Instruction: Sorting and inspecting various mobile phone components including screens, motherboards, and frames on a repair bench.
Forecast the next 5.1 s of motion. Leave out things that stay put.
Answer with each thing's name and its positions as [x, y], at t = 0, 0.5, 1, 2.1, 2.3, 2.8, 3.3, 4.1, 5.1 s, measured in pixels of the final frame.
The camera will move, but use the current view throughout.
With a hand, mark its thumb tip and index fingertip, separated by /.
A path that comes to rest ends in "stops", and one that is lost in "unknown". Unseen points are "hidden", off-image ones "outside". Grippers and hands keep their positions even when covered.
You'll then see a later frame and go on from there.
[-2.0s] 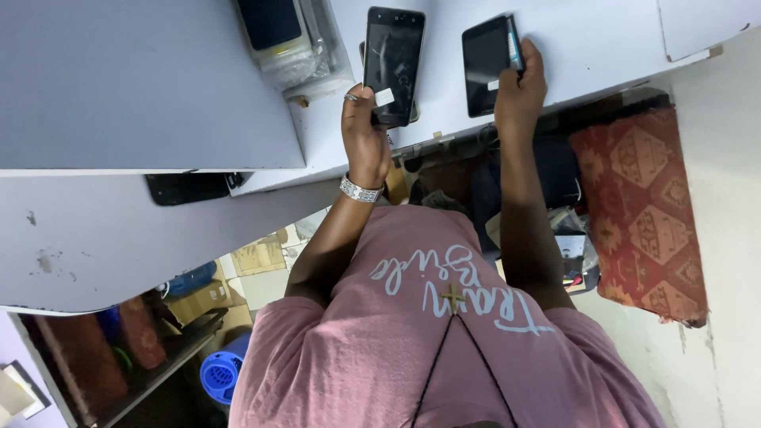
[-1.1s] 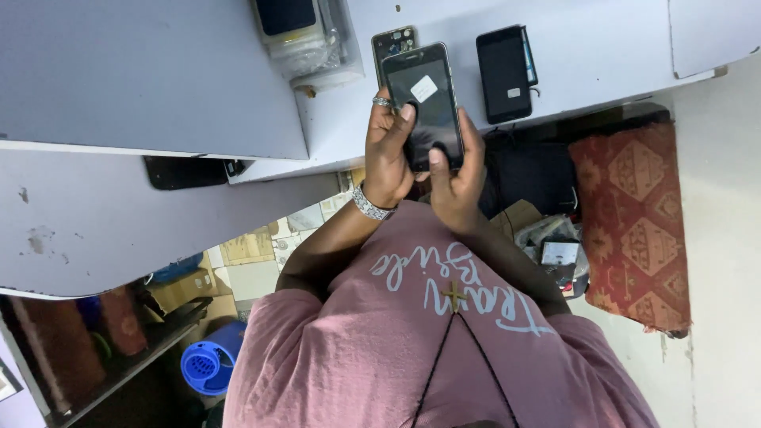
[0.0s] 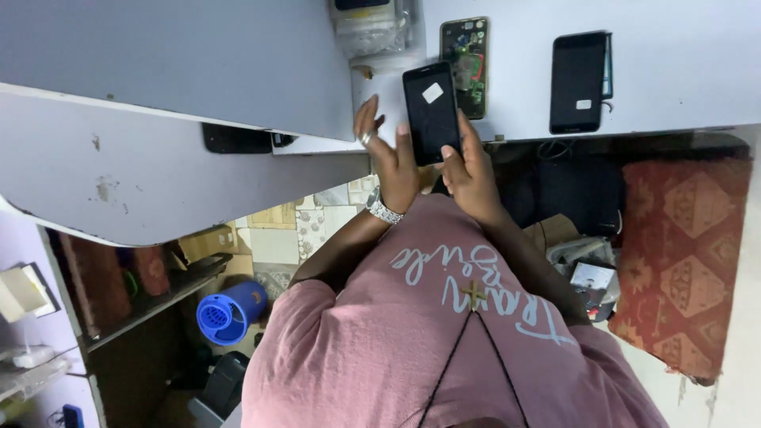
smartphone with grey back and diamond-shaped sticker: [433, 114] [374, 94] stops
green phone motherboard: [468, 69] [468, 69] [468, 69] [468, 69] [464, 66] [475, 71] [490, 77] hidden [416, 126]
left hand: [411, 129]/[388, 106] [395, 157]/[381, 136] [416, 152]/[390, 127] [422, 158]/[408, 142] [430, 160]/[423, 145] [430, 162]/[427, 148] [436, 162]/[440, 146] [380, 116]/[412, 105] [358, 102]/[427, 60]
right hand: [448, 150]/[458, 112] [387, 141]/[397, 87] [399, 136]/[398, 104] [464, 99]/[476, 82] [450, 95]/[476, 31] [471, 74]/[495, 21] [534, 77]/[492, 39] [392, 167]/[393, 128] [416, 166]/[444, 127]

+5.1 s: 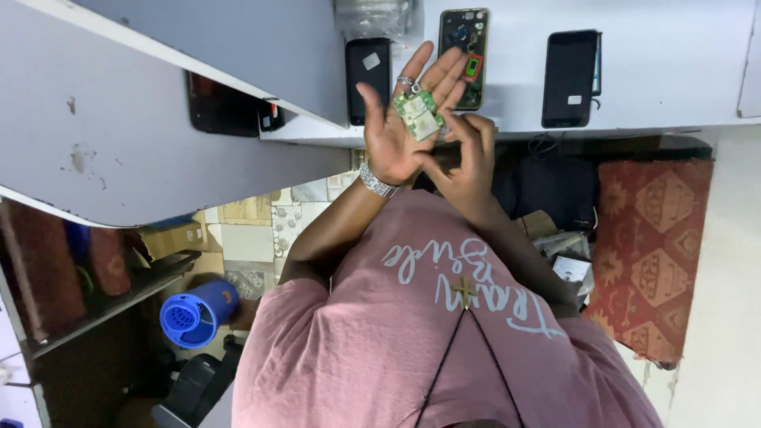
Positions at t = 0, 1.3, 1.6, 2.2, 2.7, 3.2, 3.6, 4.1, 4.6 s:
green phone motherboard: [417, 113] [469, 129] [470, 131] [458, 131] [547, 97] [679, 59] stops
left hand: [360, 85]/[428, 47] [445, 137]/[468, 71] [441, 130]/[471, 73] [458, 132]/[473, 88] [478, 138]/[469, 87] [451, 142]/[453, 130] [427, 126]/[432, 117] [434, 126]/[438, 116] [433, 119]/[435, 107]
right hand: [416, 155]/[447, 114] [499, 157]/[464, 172] [497, 157]/[461, 170] [484, 157]/[452, 167] [564, 128]/[549, 135] [631, 92]/[620, 92] [443, 90]/[500, 56] [445, 101]/[513, 62] [455, 105]/[530, 72]

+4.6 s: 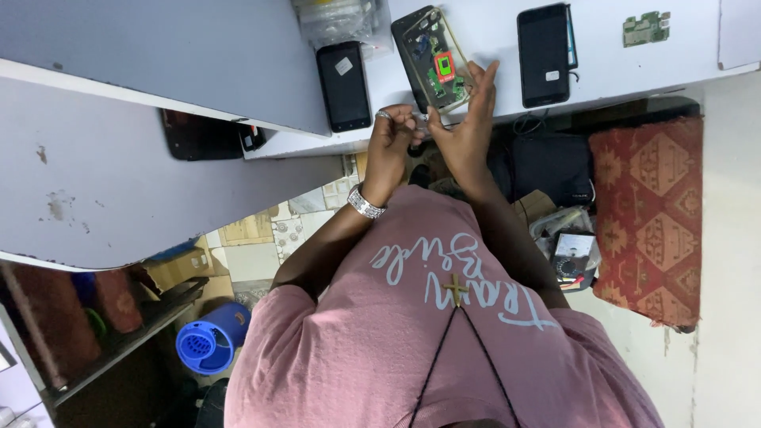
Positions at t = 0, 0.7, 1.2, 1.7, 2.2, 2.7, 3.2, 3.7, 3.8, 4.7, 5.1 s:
clear phone case: [438, 64] [426, 95] [373, 106] [378, 119] [428, 95] [457, 77] [489, 121] [508, 227] [486, 291] [367, 415] outside
red and green SIM card holder: [444, 67] [426, 99] [374, 108] [381, 123] [431, 110] [456, 91] [479, 128] [494, 225] [476, 284] hidden hidden
small green circuit board: [458, 88] [439, 128] [392, 131] [404, 147] [423, 189] [439, 224] [453, 254] hidden hidden hidden hidden
narrow green circuit board: [434, 82] [413, 109] [364, 121] [373, 144] [416, 120] hidden hidden hidden hidden hidden hidden
small blue circuit board: [423, 44] [410, 70] [355, 84] [357, 97] [414, 70] [454, 80] [491, 90] [447, 217] [437, 248] [377, 419] [400, 411]
left hand: [410, 122]/[411, 110] [407, 111]/[399, 84] [352, 144]/[352, 129] [371, 126]/[364, 106] [411, 108]/[411, 88] [447, 85]/[442, 68] [482, 114]/[477, 95] [501, 227]/[502, 200] [479, 285]/[491, 264] [387, 396]/[392, 394] [359, 418]/[367, 413]
right hand: [430, 105]/[497, 65] [453, 132]/[470, 99] [408, 124]/[404, 98] [414, 133]/[407, 112] [458, 128]/[466, 126] [428, 188]/[441, 165] [450, 254]/[461, 245] [432, 298]/[434, 286] [422, 331]/[427, 322] [354, 403]/[349, 398] [351, 402]/[345, 405]

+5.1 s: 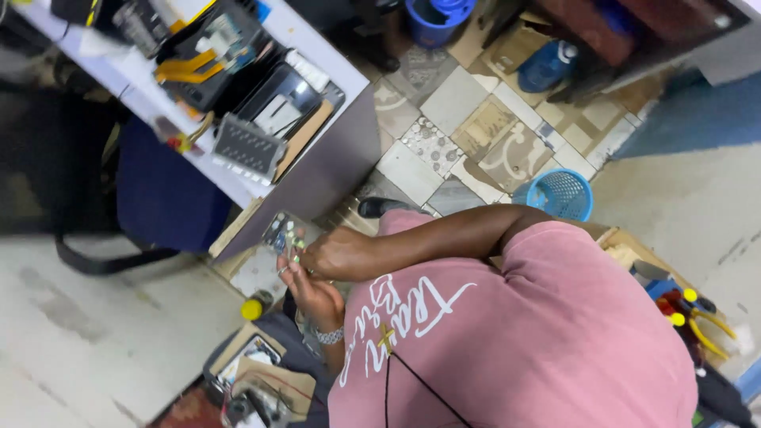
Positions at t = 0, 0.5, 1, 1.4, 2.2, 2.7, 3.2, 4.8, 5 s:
clear phone case: [293, 241] [259, 301] [273, 307] [265, 355] [247, 410] [231, 412] [224, 423] [227, 365] [222, 369]
red and green SIM card holder: hidden hidden hidden [275, 353] [258, 407] [241, 412] [238, 424] [234, 367] [227, 371]
small blue circuit board: [258, 279] [244, 304] [248, 341] [252, 368] [234, 427] [218, 425] outside hidden hidden
left hand: [288, 265]/[281, 256] [250, 321]/[246, 312] [276, 331]/[280, 315] [267, 365]/[264, 361] [252, 418]/[241, 420] [230, 426]/[225, 421] outside [230, 375]/[217, 371] [220, 380]/[214, 371]
right hand: [308, 280]/[309, 268] [283, 317]/[270, 312] [294, 320]/[287, 310] [234, 328]/[239, 327] outside outside outside unknown

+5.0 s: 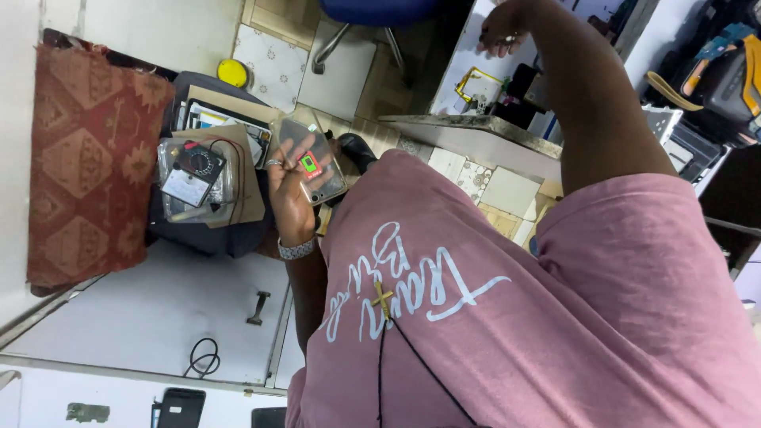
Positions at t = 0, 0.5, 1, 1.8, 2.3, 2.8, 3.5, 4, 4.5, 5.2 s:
black phone screen with small white label: [181, 410] [181, 410] [181, 410] [181, 410] [181, 410] [181, 410] [181, 410] [181, 410] [181, 410] outside
clear phone case: [308, 158] [322, 153] [298, 165] [261, 227] [297, 191] [280, 182] outside outside outside outside
red and green SIM card holder: [309, 165] [318, 167] [310, 168] [300, 198] hidden hidden hidden hidden hidden hidden
left hand: [301, 165]/[294, 145] [311, 164]/[303, 146] [308, 172]/[288, 144] [264, 211]/[266, 181] [276, 191]/[273, 163] [269, 195]/[260, 176] [302, 411]/[285, 396] [340, 389]/[331, 376] [319, 396]/[313, 382] [273, 414]/[272, 404]
right hand: [479, 49]/[481, 52] [504, 49]/[512, 36] [436, 49]/[448, 51] [303, 192]/[295, 191] unknown

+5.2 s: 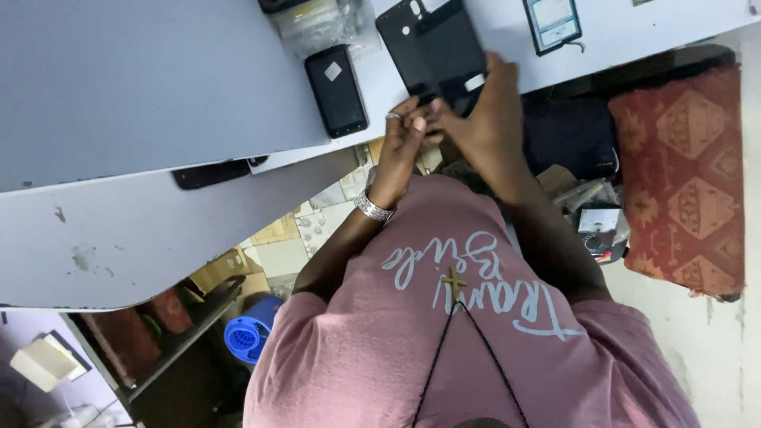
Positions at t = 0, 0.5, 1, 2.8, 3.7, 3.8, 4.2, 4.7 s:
black phone screen with small white label: [452, 57] [375, 112] [364, 129] [370, 129] [377, 108] [371, 103] [324, 75] [324, 78]
phone battery with blue and white label: [553, 19] [553, 19] [553, 19] [553, 19] [553, 19] [553, 19] [553, 19] outside
black phone back cover: [407, 45] [413, 36] [432, 15] [471, 6] stops
left hand: [419, 124]/[416, 104] [365, 119]/[361, 104] [353, 107]/[386, 102] [362, 134]/[368, 111] [369, 120]/[359, 91] [368, 116]/[349, 85] [372, 132]/[359, 98] [355, 125]/[360, 90]
right hand: [439, 101]/[485, 53] [413, 70]/[439, 38] [442, 54]/[437, 30] [398, 9]/[399, 1] [404, 106]/[404, 86] [388, 120]/[392, 82] [354, 94]/[346, 70] [534, 19]/outside

